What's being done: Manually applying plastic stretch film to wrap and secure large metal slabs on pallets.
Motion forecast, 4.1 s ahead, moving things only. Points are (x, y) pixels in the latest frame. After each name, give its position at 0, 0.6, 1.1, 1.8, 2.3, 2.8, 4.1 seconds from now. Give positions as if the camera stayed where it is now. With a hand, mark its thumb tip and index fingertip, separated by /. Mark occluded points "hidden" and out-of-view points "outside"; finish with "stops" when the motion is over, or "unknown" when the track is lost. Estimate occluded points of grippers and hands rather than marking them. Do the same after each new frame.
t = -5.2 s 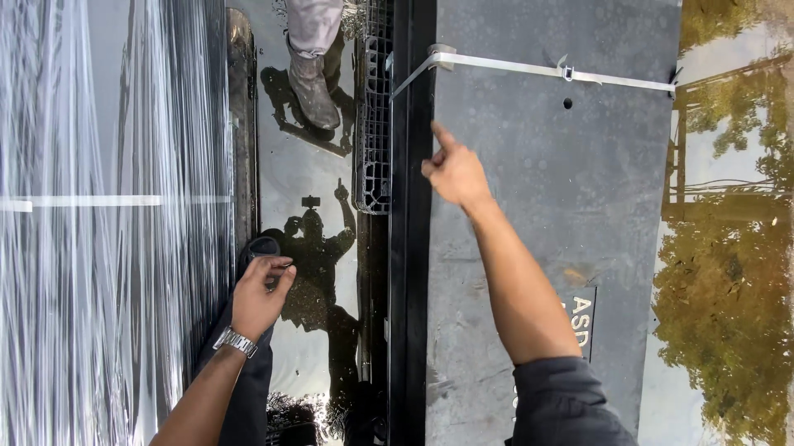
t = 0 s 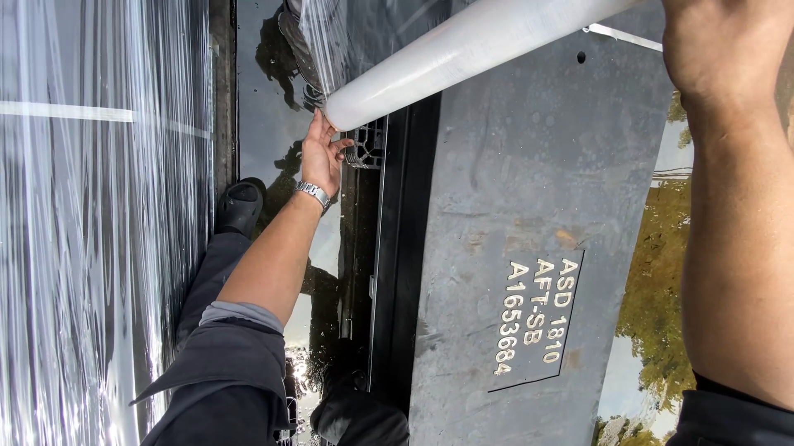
roll of clear stretch film: (478, 45) (452, 209) (414, 347) (372, 254) (377, 264) (434, 185) outside
left hand: (317, 110)/(345, 113) (288, 212)/(312, 213) (304, 319)/(304, 325) (180, 373)/(97, 363) (197, 369)/(155, 360) (317, 195)/(323, 186) outside

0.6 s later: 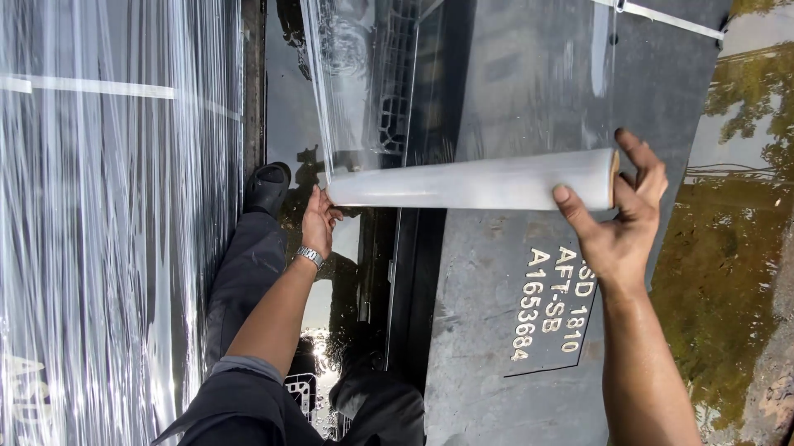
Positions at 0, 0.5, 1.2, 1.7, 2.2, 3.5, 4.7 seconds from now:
roll of clear stretch film: (474, 183) (432, 321) (393, 228) (398, 240) (456, 168) outside outside
left hand: (313, 187)/(336, 190) (326, 293)/(325, 299) (211, 336)/(139, 321) (227, 333)/(190, 321) (340, 177)/(346, 168) outside/(284, 439) outside
right hand: (556, 195)/(576, 183) (500, 355)/(507, 342) (423, 231)/(459, 229) (437, 234)/(448, 226) unknown

